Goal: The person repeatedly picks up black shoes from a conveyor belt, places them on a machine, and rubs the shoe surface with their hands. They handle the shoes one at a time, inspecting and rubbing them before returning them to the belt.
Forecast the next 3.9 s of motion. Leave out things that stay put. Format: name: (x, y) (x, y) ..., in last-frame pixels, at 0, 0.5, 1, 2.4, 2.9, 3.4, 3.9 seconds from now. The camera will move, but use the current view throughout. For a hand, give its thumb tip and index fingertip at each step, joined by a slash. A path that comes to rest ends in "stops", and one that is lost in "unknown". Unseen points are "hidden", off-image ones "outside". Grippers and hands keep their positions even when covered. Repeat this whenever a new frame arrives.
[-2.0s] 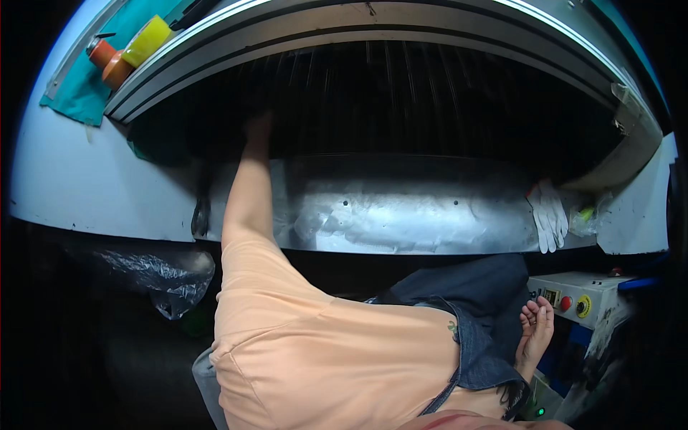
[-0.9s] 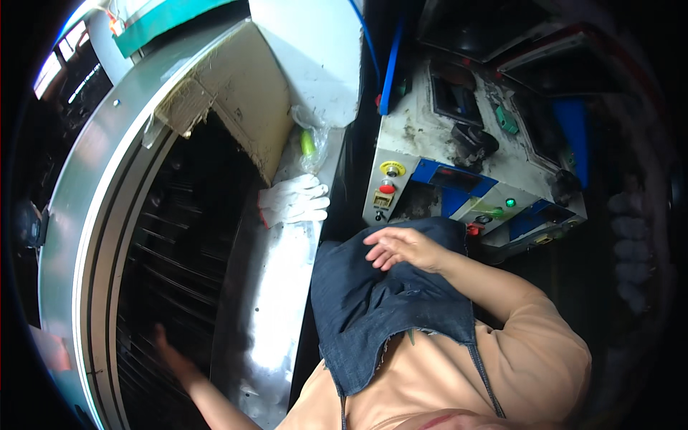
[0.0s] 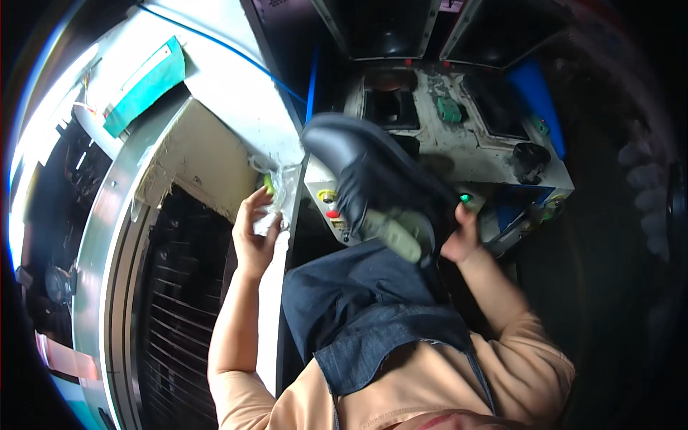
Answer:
black lace-up shoe: (376, 183) (395, 85) (381, 94) hidden hidden hidden hidden
left hand: (282, 217)/(268, 191) (280, 265)/(270, 261) (275, 269)/(265, 264) (307, 233)/(308, 238) (268, 269)/(264, 274) (268, 269)/(263, 276) (262, 266)/(263, 275)
right hand: (460, 204)/(422, 190) (392, 83)/(405, 67) (375, 106)/(389, 76) (443, 238)/(443, 237) (474, 184)/(473, 180) (490, 116)/(506, 91) (538, 113)/(527, 112)

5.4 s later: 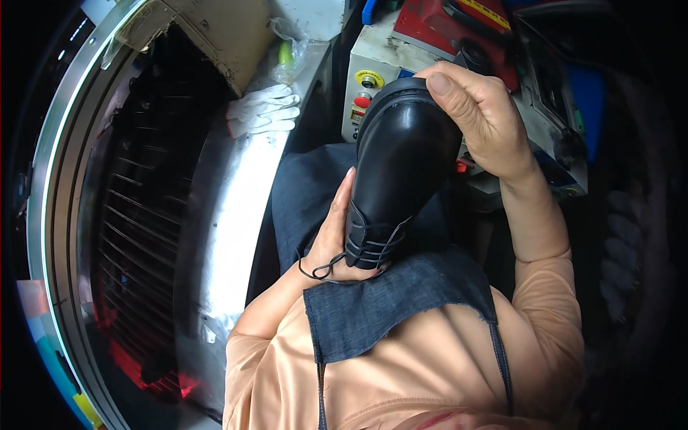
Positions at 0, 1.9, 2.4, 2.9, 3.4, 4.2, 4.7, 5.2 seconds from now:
black lace-up shoe: (398, 170) (424, 197) (427, 197) (429, 195) (423, 200) (421, 210) (267, 165) (181, 238)
left hand: (382, 262)/(348, 172) (391, 269)/(373, 181) (388, 277)/(374, 180) (381, 280)/(374, 179) (384, 276)/(377, 176) (384, 267)/(377, 178) (282, 226)/(248, 185) (175, 248)/(173, 239)
right hand: (427, 80)/(433, 100) (455, 109)/(446, 128) (470, 105)/(453, 140) (460, 100)/(458, 141) (432, 141)/(408, 121) (414, 154)/(388, 128) (433, 141)/(425, 119) (407, 166)/(403, 158)

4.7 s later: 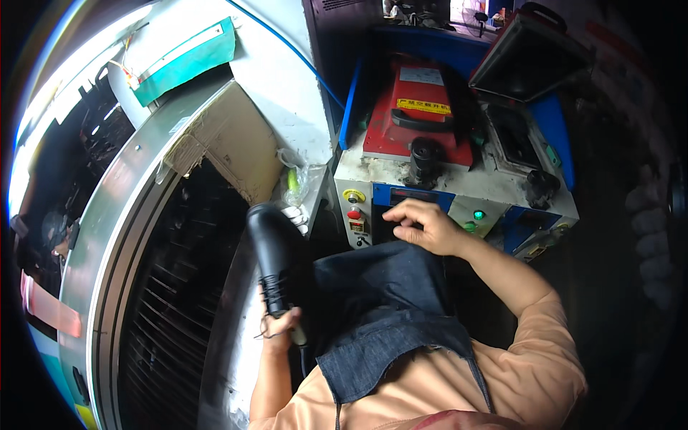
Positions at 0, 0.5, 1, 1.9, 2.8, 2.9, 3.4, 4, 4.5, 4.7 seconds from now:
black lace-up shoe: (283, 269) (215, 323) (226, 334) (149, 377) hidden hidden hidden hidden hidden hidden
black lace-up shoe: hidden hidden hidden hidden hidden hidden hidden (398, 239) (508, 194) (535, 145)
left hand: (296, 314)/(270, 285) (209, 329)/(208, 323) (229, 337)/(213, 330) (166, 374)/(160, 381) (159, 303)/(154, 309) (158, 303)/(153, 308) (171, 329)/(177, 322) (358, 289)/(365, 231) (445, 228)/(465, 184) (394, 257)/(403, 232)
right hand: (396, 233)/(388, 218) (398, 258)/(394, 252) (397, 264)/(395, 261) (400, 255)/(396, 254) (402, 270)/(399, 268) (402, 270)/(400, 268) (391, 263)/(386, 252) (466, 202)/(405, 228) (553, 238)/(525, 216) (566, 171)/(557, 161)

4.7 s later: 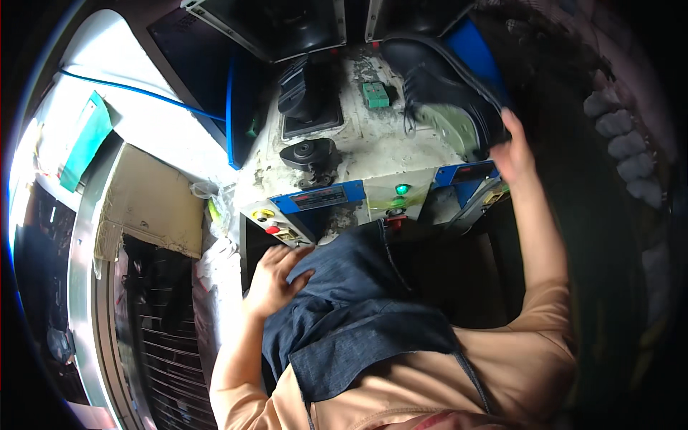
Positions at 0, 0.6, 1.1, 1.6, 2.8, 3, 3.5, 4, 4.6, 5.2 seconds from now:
black lace-up shoe: (301, 88) (301, 88) (301, 88) (301, 88) (297, 91) (299, 92) (320, 73) (258, 242) (312, 270) (338, 265)
black lace-up shoe: (446, 95) (425, 79) (436, 82) (436, 82) hidden hidden hidden hidden hidden hidden
left hand: (311, 274)/(310, 247) (294, 306)/(291, 291) (387, 246)/(390, 233) (401, 215)/(405, 213) (237, 286)/(234, 292) (238, 287)/(235, 294) (236, 282)/(235, 290) (235, 285)/(249, 246) (340, 325)/(287, 272) (360, 325)/(307, 265)
right hand: (502, 112)/(487, 101) (436, 89)/(434, 63) (482, 109)/(481, 103) (502, 194)/(504, 193) (294, 110)/(306, 76) (292, 117)/(302, 79) (352, 61)/(334, 70) (326, 266)/(302, 234) (286, 271)/(277, 228) (317, 260)/(308, 211)

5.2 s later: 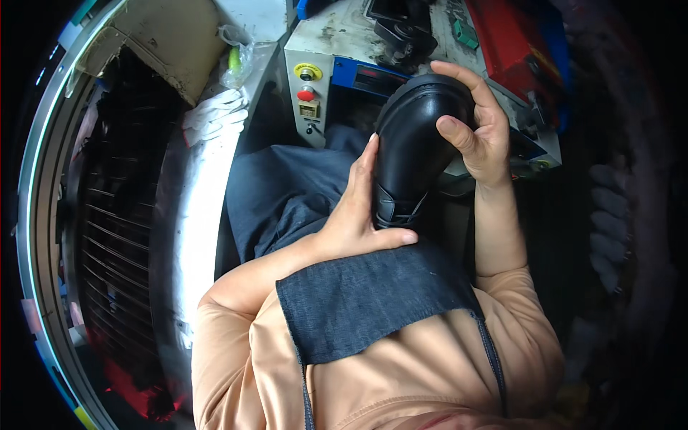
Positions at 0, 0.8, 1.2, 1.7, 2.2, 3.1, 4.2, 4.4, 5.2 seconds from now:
black lace-up shoe: (416, 148) (413, 160) (409, 159) (411, 163) (412, 168) stops
left hand: (408, 227)/(370, 135) (411, 86)/(433, 81) (415, 92)/(435, 83) (414, 120)/(425, 79) (431, 154)/(423, 83) (437, 168)/(423, 72) (438, 154)/(419, 81) (432, 152)/(409, 73) (433, 152)/(406, 73)
right hand: (434, 123)/(434, 73) (432, 132)/(431, 91) (426, 134)/(425, 90) (436, 141)/(429, 93) (431, 135)/(430, 93) (432, 139)/(435, 85) (436, 132)/(428, 83) (426, 124)/(424, 83) (422, 125)/(425, 85)

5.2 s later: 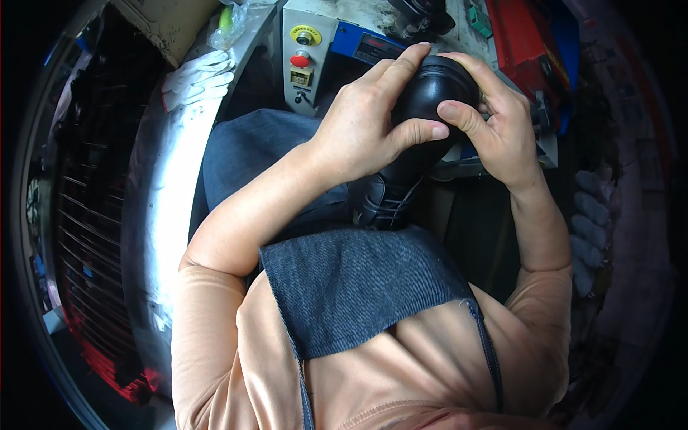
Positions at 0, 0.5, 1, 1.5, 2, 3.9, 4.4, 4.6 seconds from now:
black lace-up shoe: (414, 153) (411, 152) (384, 119) (370, 113) (314, 83) hidden hidden hidden
left hand: (443, 138)/(423, 47) (441, 137)/(421, 48) (363, 183)/(340, 87) (359, 200)/(349, 140) (289, 159)/(291, 142) (140, 209)/(141, 210) (182, 174)/(179, 182) (178, 179)/(175, 186)
right hand: (437, 107)/(444, 63) (434, 104)/(440, 63) (415, 98)/(407, 47) (387, 142)/(372, 121) (368, 121)/(349, 91) (326, 141)/(325, 134) (361, 124)/(360, 109) (497, 56)/(504, 43)

